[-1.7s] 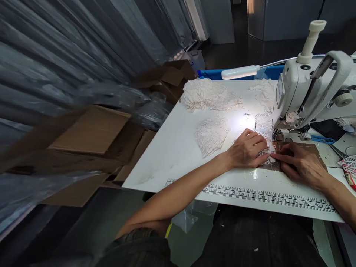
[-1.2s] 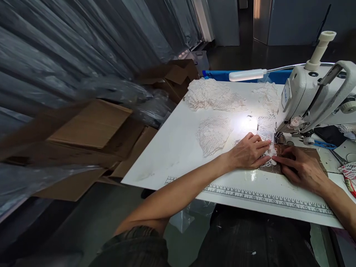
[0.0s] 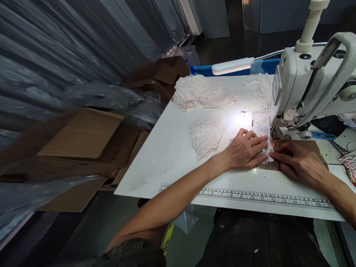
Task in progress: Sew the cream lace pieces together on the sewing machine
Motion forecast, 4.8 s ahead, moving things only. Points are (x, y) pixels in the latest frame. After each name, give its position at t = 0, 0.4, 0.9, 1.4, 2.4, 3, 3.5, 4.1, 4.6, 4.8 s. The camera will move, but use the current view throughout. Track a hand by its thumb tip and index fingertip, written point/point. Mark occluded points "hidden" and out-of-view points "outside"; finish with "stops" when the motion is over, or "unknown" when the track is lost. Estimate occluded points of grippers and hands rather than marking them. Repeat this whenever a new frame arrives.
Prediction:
cream lace piece: (263, 138) (263, 136) (262, 134) (261, 132) stops
left hand: (268, 156)/(267, 144) (268, 153)/(269, 144) (269, 149)/(268, 141) (265, 148)/(269, 141) stops
right hand: (280, 160)/(270, 154) (280, 159)/(270, 154) (280, 157)/(269, 151) (279, 153)/(270, 147) (280, 152)/(270, 148) (282, 150)/(274, 144) (282, 149)/(274, 143) (282, 152)/(271, 146) (278, 155)/(268, 147) (278, 154)/(269, 147)

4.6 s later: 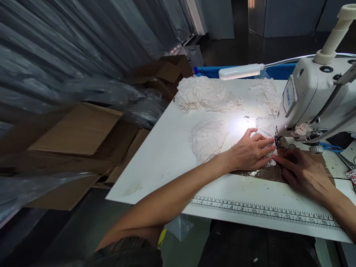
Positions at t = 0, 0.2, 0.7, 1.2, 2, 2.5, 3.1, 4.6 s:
blue-handled thread snips: (331, 148) (331, 148) (331, 148) (331, 148) (331, 148) (331, 148) (331, 148) (301, 155)
right hand: (283, 165)/(273, 157) (283, 165)/(273, 157) (284, 165)/(274, 156) (283, 165)/(274, 156) (283, 158)/(277, 148) (296, 154)/(291, 153) (282, 164)/(274, 156) (301, 160)/(303, 162)

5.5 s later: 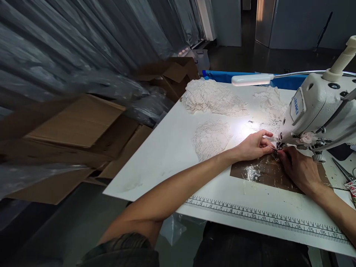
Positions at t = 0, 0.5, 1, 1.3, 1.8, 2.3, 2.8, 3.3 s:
cream lace piece: (266, 132) (267, 131) (269, 137) (270, 138) (269, 140) (269, 138) (268, 135) (268, 134)
blue-handled thread snips: (281, 151) (281, 150) (307, 155) (325, 159) stops
left hand: (272, 149)/(274, 138) (274, 151)/(274, 137) (273, 159)/(273, 159) (276, 156)/(274, 157) (274, 156)/(273, 157) (274, 163)/(270, 161) (272, 165)/(272, 158) (271, 164)/(274, 152)
right hand: (279, 150)/(280, 151) (278, 148)/(280, 154) (311, 160)/(310, 154) (291, 157)/(287, 158) (288, 164)/(278, 156) (285, 167)/(276, 158) (283, 164)/(276, 157) (292, 160)/(286, 157)

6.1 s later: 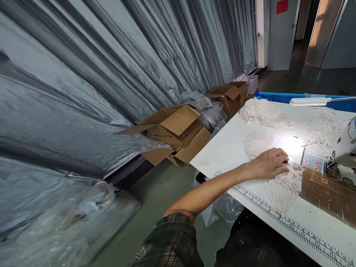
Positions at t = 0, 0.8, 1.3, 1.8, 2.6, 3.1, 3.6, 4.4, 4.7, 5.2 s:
cream lace piece: (285, 188) (322, 210) (305, 178) (313, 181) (308, 178) (310, 179) (310, 179) (310, 179) stops
left hand: (290, 170)/(287, 164) (328, 198)/(337, 193) (306, 160)/(310, 157) (320, 195)/(322, 175) (319, 180)/(315, 182) (320, 183)/(319, 184) (320, 181)/(317, 183) (319, 183)/(320, 183) (319, 179)/(320, 174) (322, 181)/(319, 175)

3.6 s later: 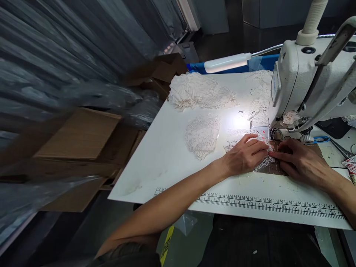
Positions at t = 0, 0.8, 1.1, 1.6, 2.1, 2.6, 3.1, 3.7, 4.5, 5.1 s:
cream lace piece: (259, 154) (259, 154) (259, 153) (259, 151) (260, 142) (260, 141) (260, 135) (260, 132) (259, 125) (260, 124)
left hand: (267, 153)/(266, 155) (267, 155)/(268, 154) (266, 151)/(267, 145) (269, 153)/(267, 146) (266, 148)/(271, 141) (266, 147)/(269, 140) (265, 146)/(270, 141) (264, 145)/(268, 141) (268, 139)/(269, 136) (265, 139)/(264, 138)
right hand: (280, 158)/(267, 156) (281, 158)/(268, 155) (280, 158)/(268, 154) (281, 159)/(268, 154) (280, 157)/(268, 151) (279, 157)/(267, 150) (278, 156)/(267, 150) (278, 156)/(267, 151) (278, 151)/(269, 141) (287, 146)/(280, 142)

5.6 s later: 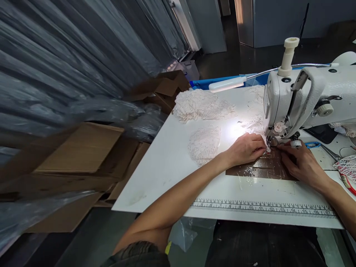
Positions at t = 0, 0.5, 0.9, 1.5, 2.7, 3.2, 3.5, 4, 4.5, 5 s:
blue-handled thread snips: (310, 145) (310, 145) (310, 145) (310, 141) (275, 143) (271, 142) (271, 143) (269, 142) (273, 151) hidden
left hand: (266, 148)/(265, 151) (266, 148)/(265, 151) (267, 152)/(264, 152) (258, 153)/(261, 159) (262, 146)/(265, 130) (262, 144)/(263, 133) (261, 144)/(262, 132) (261, 144)/(261, 128) (263, 156)/(255, 152) (266, 148)/(267, 149)
right hand: (281, 152)/(276, 151) (280, 154)/(274, 148) (281, 149)/(271, 146) (295, 144)/(294, 143) (275, 147)/(282, 147) (267, 145)/(277, 145) (267, 143)/(274, 144) (265, 142)/(272, 142) (274, 153)/(276, 154) (287, 141)/(288, 144)

